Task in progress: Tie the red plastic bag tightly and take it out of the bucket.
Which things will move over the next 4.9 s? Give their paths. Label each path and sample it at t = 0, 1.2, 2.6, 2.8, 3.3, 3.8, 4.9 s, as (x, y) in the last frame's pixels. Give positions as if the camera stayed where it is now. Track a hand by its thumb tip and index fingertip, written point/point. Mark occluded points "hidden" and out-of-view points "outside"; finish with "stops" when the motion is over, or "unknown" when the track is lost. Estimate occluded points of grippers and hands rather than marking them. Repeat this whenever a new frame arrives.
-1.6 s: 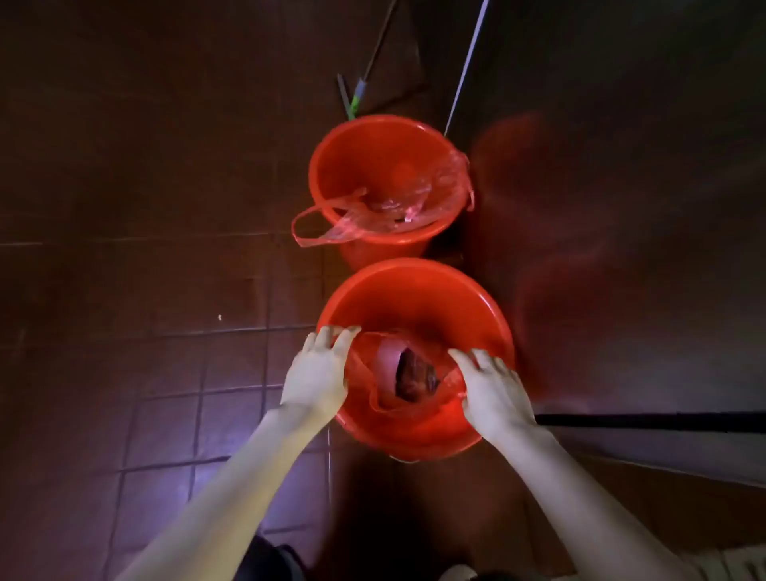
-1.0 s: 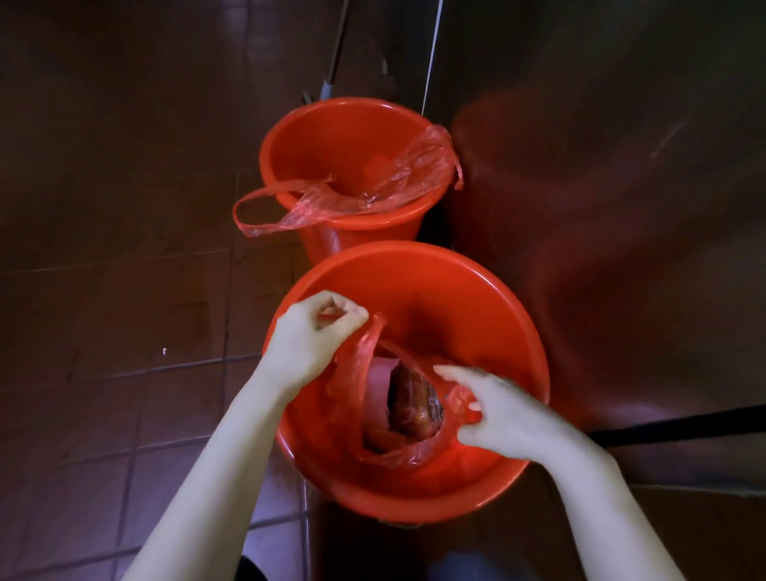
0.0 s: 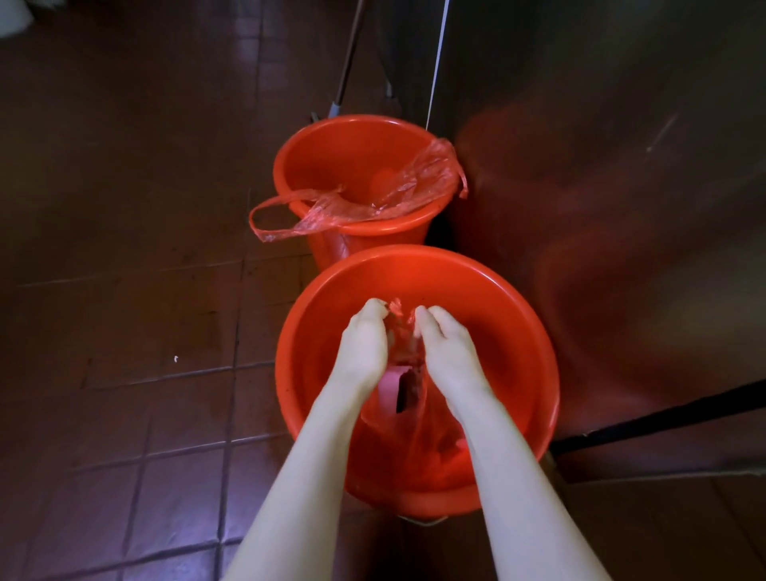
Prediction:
red plastic bag: (409, 395) (413, 401) (403, 403) (409, 394) (409, 401) (406, 395) (197, 262)
left hand: (383, 306)/(398, 324) (424, 338)/(416, 355) (360, 340)/(352, 348) (378, 307)/(370, 329) (388, 354)/(371, 339) (341, 354)/(335, 354) (297, 392)/(306, 384)
right hand: (420, 308)/(419, 339) (423, 330)/(413, 328) (456, 361)/(456, 368) (453, 324)/(444, 338) (429, 336)/(479, 341) (471, 370)/(498, 383) (539, 432)/(542, 396)

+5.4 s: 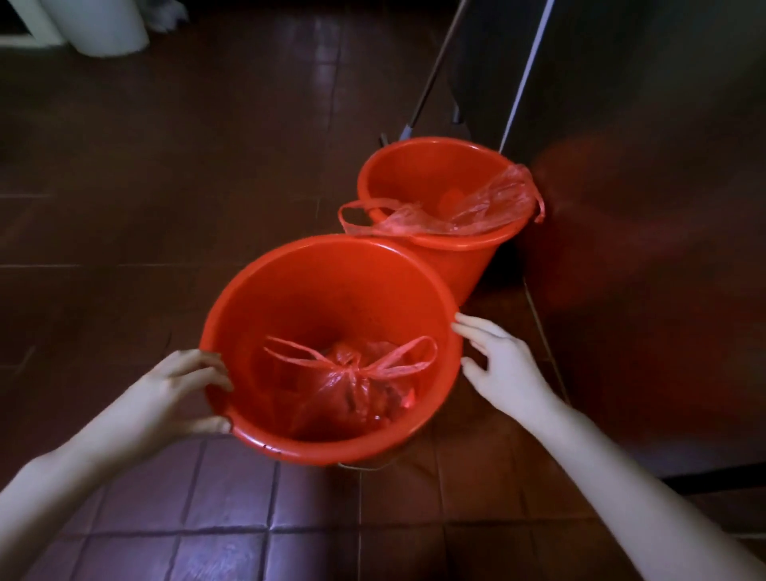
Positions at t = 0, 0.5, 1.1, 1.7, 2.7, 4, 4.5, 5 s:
red plastic bag: (467, 212) (467, 212) (467, 212) (466, 330) (473, 406) (469, 410) (475, 411) (476, 418)
red plastic bucket: (332, 350) (286, 298) (251, 240) stops
red plastic bucket: (444, 204) (444, 204) (444, 209) (457, 299) (466, 374) (480, 380) stops
left hand: (232, 427)/(233, 396) (252, 385)/(238, 369) (298, 290)/(257, 285) (335, 326)/(333, 342) (411, 309)/(417, 306) (491, 297)/(489, 279) (502, 316)/(497, 334) (483, 346)/(450, 347)
right hand: (465, 362)/(453, 325) (445, 261)/(447, 225) (459, 253)/(441, 241) (434, 386)/(421, 359) (501, 516)/(481, 477) (499, 303)/(495, 300) (510, 309)/(506, 312) (493, 351)/(494, 378)

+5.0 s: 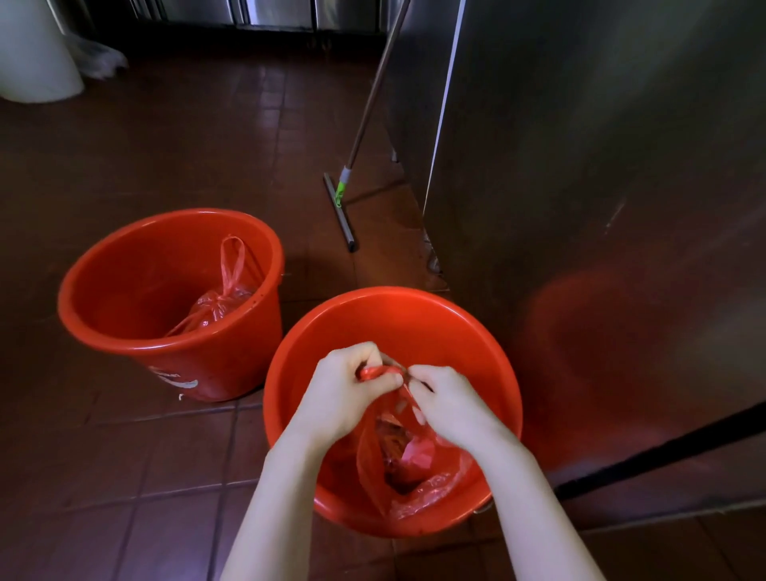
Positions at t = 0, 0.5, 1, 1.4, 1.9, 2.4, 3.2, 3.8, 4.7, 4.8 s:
red plastic bag: (218, 305) (218, 305) (218, 305) (218, 305) (218, 305) (218, 305) (218, 305) (198, 445) hidden hidden
red plastic bag: (405, 446) (396, 434) (399, 437) (392, 434) (389, 441) (395, 438) (389, 446) (390, 454) (375, 71) hidden
red plastic bucket: (174, 296) (174, 296) (174, 296) (174, 296) (174, 296) (174, 296) (121, 400) (112, 423) stops
left hand: (396, 377)/(361, 382) (385, 337)/(362, 368) (323, 328)/(314, 352) (327, 360)/(292, 374) (243, 395)/(223, 397) (218, 347)/(216, 317) (182, 490)/(178, 471) (188, 424)/(197, 394) outside unknown
right hand: (407, 380)/(407, 406) (391, 362)/(391, 362) (438, 356)/(436, 370) (428, 313)/(470, 359) (441, 363)/(477, 391) (378, 419)/(375, 371) (387, 406)/(388, 398) (390, 423)/(386, 407) outside outside

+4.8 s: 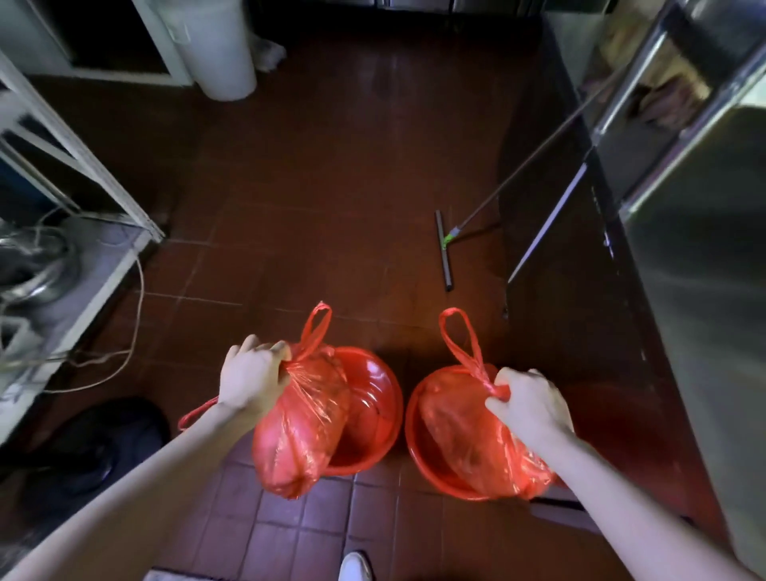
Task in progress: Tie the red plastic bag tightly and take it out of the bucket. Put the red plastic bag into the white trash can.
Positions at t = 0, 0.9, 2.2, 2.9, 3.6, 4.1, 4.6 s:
red plastic bag: (300, 420) (19, 213) outside outside outside (274, 30) (269, 24)
red plastic bag: (485, 434) (231, 216) outside outside outside (298, 46) (292, 39)
left hand: (286, 373)/(285, 360) (62, 158)/(51, 155) outside outside outside (272, 36)/(274, 35) (271, 27)/(271, 28)
right hand: (486, 398)/(494, 388) (223, 157)/(233, 160) outside outside outside (295, 34)/(298, 37) (288, 26)/(289, 30)

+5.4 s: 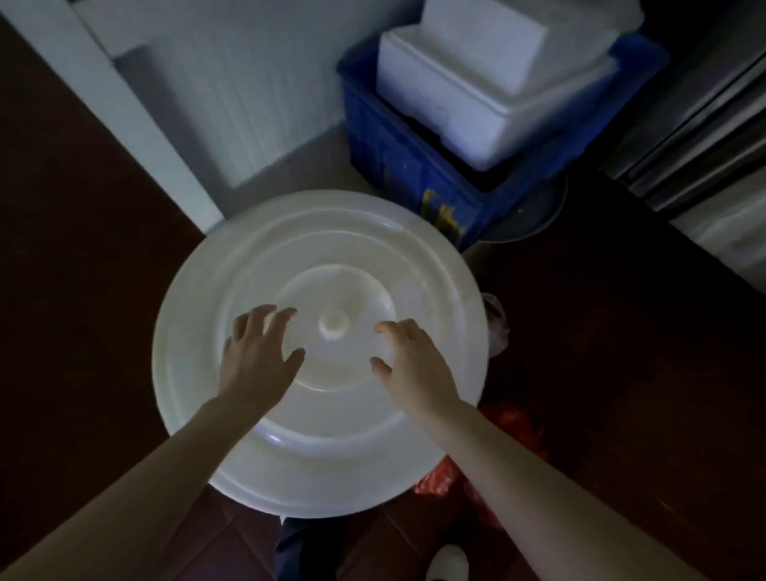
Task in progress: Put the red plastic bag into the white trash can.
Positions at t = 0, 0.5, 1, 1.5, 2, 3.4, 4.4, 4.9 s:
round white trash can lid: (329, 335) (343, 339) (335, 337) (327, 357) (329, 360) outside (186, 518) (194, 522)
left hand: (302, 354)/(290, 311) (279, 348)/(279, 310) (258, 375)/(249, 329) (241, 388)/(202, 354) (222, 462)/(183, 412) outside outside outside
right hand: (371, 353)/(375, 320) (322, 328)/(324, 313) (321, 330)/(329, 317) (343, 365)/(353, 331) (433, 389)/(458, 339) outside/(171, 552) (243, 496)/(237, 464) outside/(213, 542)

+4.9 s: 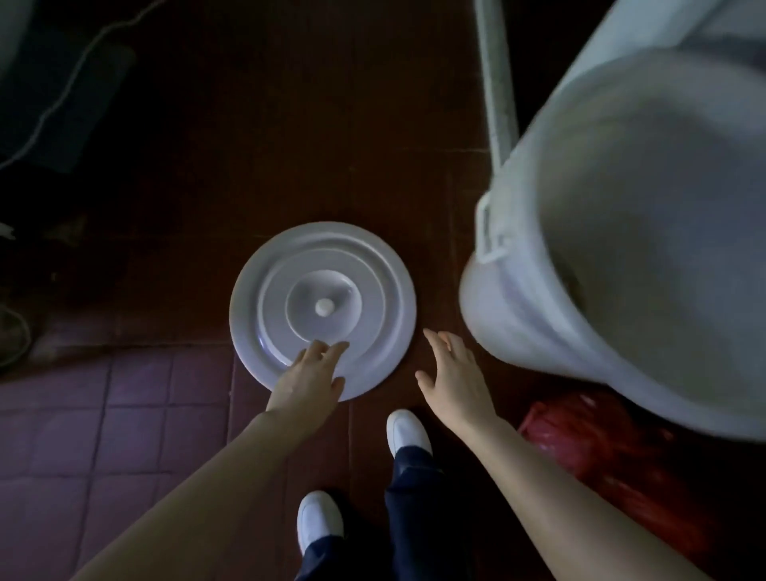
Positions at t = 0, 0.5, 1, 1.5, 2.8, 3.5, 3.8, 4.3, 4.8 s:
red plastic bag: (577, 434) (577, 434) (577, 434) (577, 434) outside outside outside (574, 265) (566, 256)
red plastic bag: (656, 503) (656, 503) (656, 503) (656, 503) outside hidden outside (690, 266) (675, 252)
left hand: (340, 374)/(345, 336) (565, 487)/(574, 436) outside (622, 476)/(640, 448) outside outside outside (610, 235)/(611, 230) (600, 250)/(598, 230)
right hand: (419, 370)/(429, 327) (669, 557)/(676, 514) outside (688, 545)/(718, 525) outside unknown

